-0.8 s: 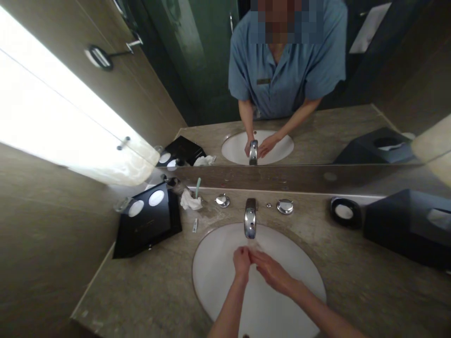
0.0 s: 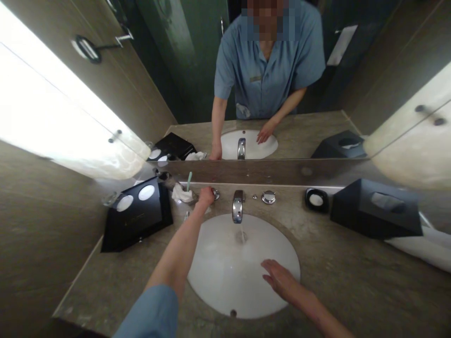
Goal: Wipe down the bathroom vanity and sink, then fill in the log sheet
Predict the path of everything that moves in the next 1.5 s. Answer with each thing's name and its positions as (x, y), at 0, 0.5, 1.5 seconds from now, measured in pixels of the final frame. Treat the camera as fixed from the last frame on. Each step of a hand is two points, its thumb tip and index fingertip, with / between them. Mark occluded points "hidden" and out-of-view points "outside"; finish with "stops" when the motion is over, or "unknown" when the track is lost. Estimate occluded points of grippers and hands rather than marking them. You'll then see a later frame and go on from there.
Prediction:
left hand: (211, 195)/(214, 193) (217, 228)/(219, 229) (218, 191)/(216, 190)
right hand: (267, 277)/(261, 266) (288, 263)/(278, 254) (275, 306)/(267, 296)

